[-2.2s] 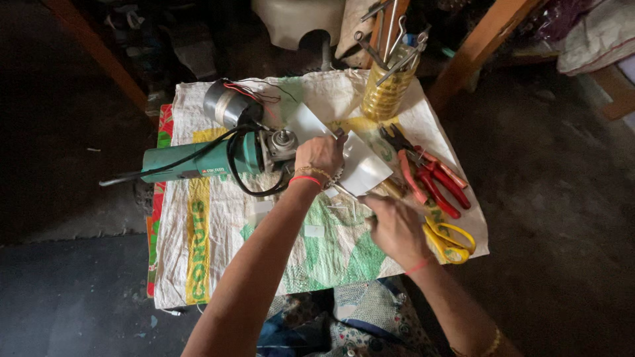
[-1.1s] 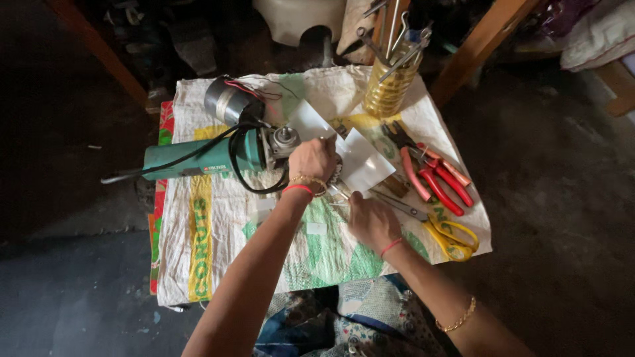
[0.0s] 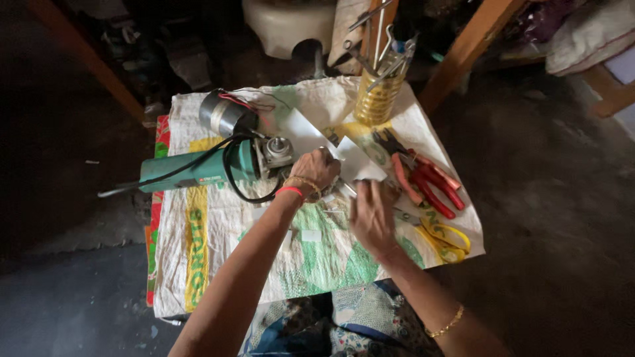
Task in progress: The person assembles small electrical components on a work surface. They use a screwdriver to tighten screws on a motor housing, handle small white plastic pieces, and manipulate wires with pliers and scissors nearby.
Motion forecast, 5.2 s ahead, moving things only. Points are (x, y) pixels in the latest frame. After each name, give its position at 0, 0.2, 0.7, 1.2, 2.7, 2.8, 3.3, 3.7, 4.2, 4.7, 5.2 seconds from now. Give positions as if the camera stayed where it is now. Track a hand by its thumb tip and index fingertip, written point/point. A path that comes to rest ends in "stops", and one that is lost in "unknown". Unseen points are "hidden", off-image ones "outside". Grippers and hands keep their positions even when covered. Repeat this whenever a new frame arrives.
green-handled screwdriver: (352, 192) (382, 207) (382, 207) (382, 207) (382, 207) (382, 207) (382, 207) (382, 207) (354, 203) (413, 186) (407, 195)
round metal motor stator: (327, 185) (331, 181) (329, 178) (328, 180) (322, 177) (323, 177) (323, 173) (313, 176) stops
small white plastic piece: (311, 235) (311, 235) (311, 235) (311, 235) (311, 235) (311, 235) (311, 235) (311, 235) (330, 225) (344, 220) (348, 218)
small white plastic piece: hidden (291, 236) (291, 236) (291, 236) (291, 236) (291, 236) (291, 236) (282, 222) hidden hidden hidden
left hand: (337, 161)/(328, 165) (341, 155)/(331, 158) (340, 150)/(326, 156) (338, 151)/(324, 157) (343, 160)/(324, 165) (346, 161)/(326, 163) (341, 164)/(323, 141) (301, 245)/(288, 219) (321, 219)/(320, 219) (340, 214)/(337, 215) (343, 219)/(343, 216)
right hand: (349, 191)/(357, 186) (331, 198)/(342, 186) (338, 205)/(337, 184) (338, 203)/(338, 183) (361, 200)/(363, 177) (361, 199)/(363, 175) (360, 199)/(361, 176) (350, 198)/(348, 181) (359, 212)/(361, 197) (409, 194)/(414, 189) (351, 222)/(349, 216)

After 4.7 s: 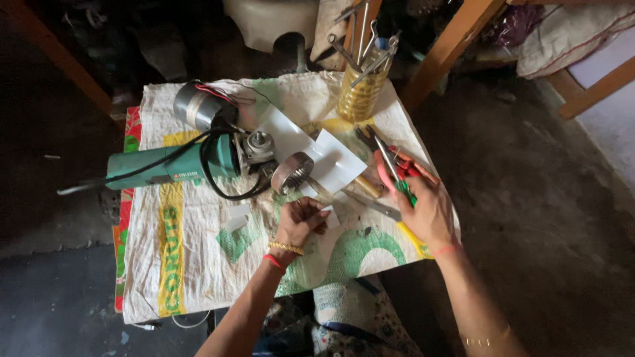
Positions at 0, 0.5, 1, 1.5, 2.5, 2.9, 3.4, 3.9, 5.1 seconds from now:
small white plastic piece: (329, 216) (334, 215) (335, 214) (335, 211) (334, 211) (333, 222) (339, 220) stops
left hand: (326, 211)/(323, 211) (330, 216)/(330, 213) (332, 216)/(331, 216) (333, 214)/(333, 213) (331, 214)/(330, 213) (333, 224)/(332, 224) (338, 225)/(337, 222) stops
right hand: (396, 191)/(401, 186) (338, 219)/(336, 213) (342, 218)/(342, 217) (341, 214)/(344, 213) (344, 213)/(343, 211) (337, 223)/(340, 220) (343, 221)/(343, 219) (348, 222)/(344, 218) (340, 220)/(342, 221)

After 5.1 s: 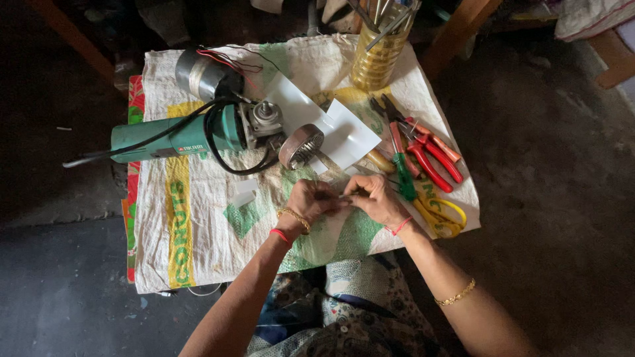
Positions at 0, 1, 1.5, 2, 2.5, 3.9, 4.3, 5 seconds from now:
small white plastic piece: (344, 198) (343, 197) (343, 194) (339, 188) (347, 190) (342, 193) (342, 184) (346, 186)
left hand: (343, 203)/(337, 201) (347, 204)/(336, 200) (346, 202)/(333, 198) (346, 200)/(333, 197) (347, 201)/(340, 187) (338, 187)/(338, 185) (339, 188)/(337, 184) (342, 192)/(333, 182)
right hand: (344, 199)/(347, 199) (348, 198)/(347, 199) (350, 197)/(349, 199) (344, 190)/(353, 194) (349, 179)/(348, 183) (347, 193)/(348, 194) (352, 194)/(348, 191) (357, 197)/(354, 176)

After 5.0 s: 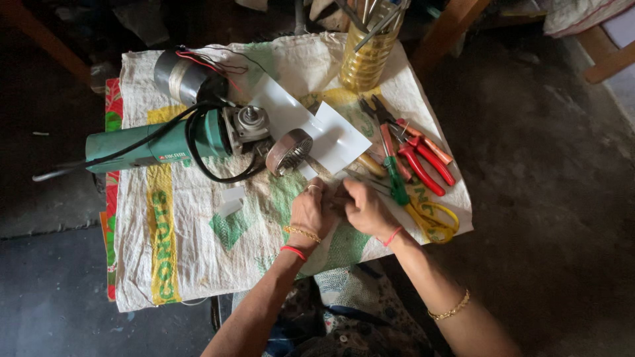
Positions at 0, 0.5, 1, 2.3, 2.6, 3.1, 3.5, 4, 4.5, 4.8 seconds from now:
yellow-handled scissors: (421, 211) (421, 211) (438, 208) (428, 191) (428, 191) (428, 191) (424, 183) (431, 210) stops
small white plastic piece: (338, 194) (344, 197) (337, 204) (348, 198) (344, 197) (343, 194) (345, 196) (344, 196) (346, 205) (345, 200)
left hand: (334, 201)/(325, 191) (338, 197)/(337, 194) (336, 212)/(340, 192) (333, 229)/(344, 203) (333, 230)/(343, 204) (334, 231)/(342, 202) (338, 230)/(344, 202) (334, 234)/(343, 205) (331, 227)/(334, 212) (340, 219)/(333, 184)
right hand: (350, 204)/(347, 183) (361, 194)/(363, 189) (389, 192)/(380, 180) (373, 199)/(370, 199) (367, 195)/(366, 198) (368, 194)/(362, 190) (366, 195)/(367, 192) (371, 197)/(368, 195) (365, 196)/(369, 196) (371, 208)/(364, 203)

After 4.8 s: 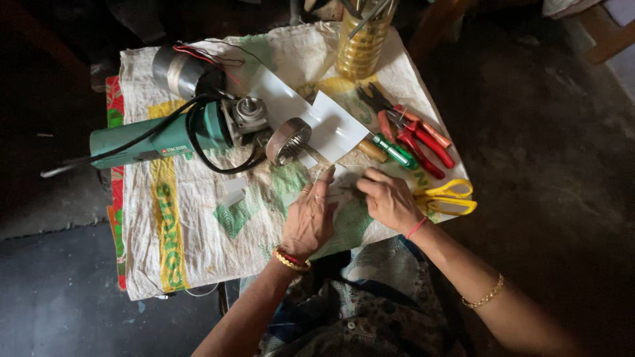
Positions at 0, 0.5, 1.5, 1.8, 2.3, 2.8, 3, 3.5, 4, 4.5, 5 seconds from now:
small white plastic piece: (342, 185) (341, 184) (338, 183) (339, 184) (336, 183) (335, 180) (336, 182) (337, 184) (338, 181) (334, 190) (321, 190)
left hand: (338, 204)/(329, 169) (341, 204)/(330, 160) (332, 201)/(326, 164) (334, 200)/(327, 164) (335, 199)/(328, 165) (336, 196)/(326, 163) (334, 200)/(327, 166) (338, 199)/(330, 168) (336, 200)/(331, 167) (330, 207)/(327, 171) (306, 204)/(309, 184)
right hand: (369, 193)/(362, 188) (369, 192)/(364, 189) (367, 194)/(362, 193) (365, 197)/(363, 200) (363, 195)/(360, 191) (364, 198)/(355, 194) (360, 192)/(353, 192) (363, 188)/(358, 187) (366, 190)/(356, 187) (364, 185)/(359, 188) (343, 189)/(327, 176)

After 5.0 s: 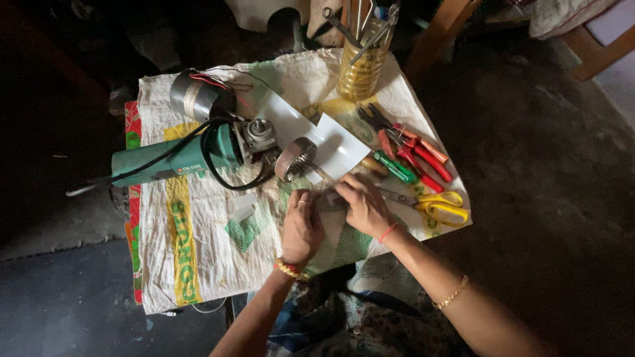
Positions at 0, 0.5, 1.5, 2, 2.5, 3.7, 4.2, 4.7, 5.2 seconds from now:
small white plastic piece: (328, 199) (336, 182) (337, 187) (334, 192) (333, 198) (331, 192) (333, 185) (340, 186) (333, 187)
left hand: (315, 213)/(317, 193) (321, 199)/(327, 182) (329, 190)/(331, 188) (328, 195)/(331, 195) (333, 201)/(331, 199) (330, 197)/(327, 199) (335, 199)/(329, 197) (345, 202)/(338, 189) (326, 187)/(330, 181)
right hand: (349, 198)/(334, 186) (352, 195)/(348, 179) (339, 191)/(342, 192) (338, 197)/(341, 194) (337, 201)/(340, 199) (340, 199)/(338, 196) (342, 189)/(347, 193) (342, 178)/(341, 181) (340, 184)/(340, 188)

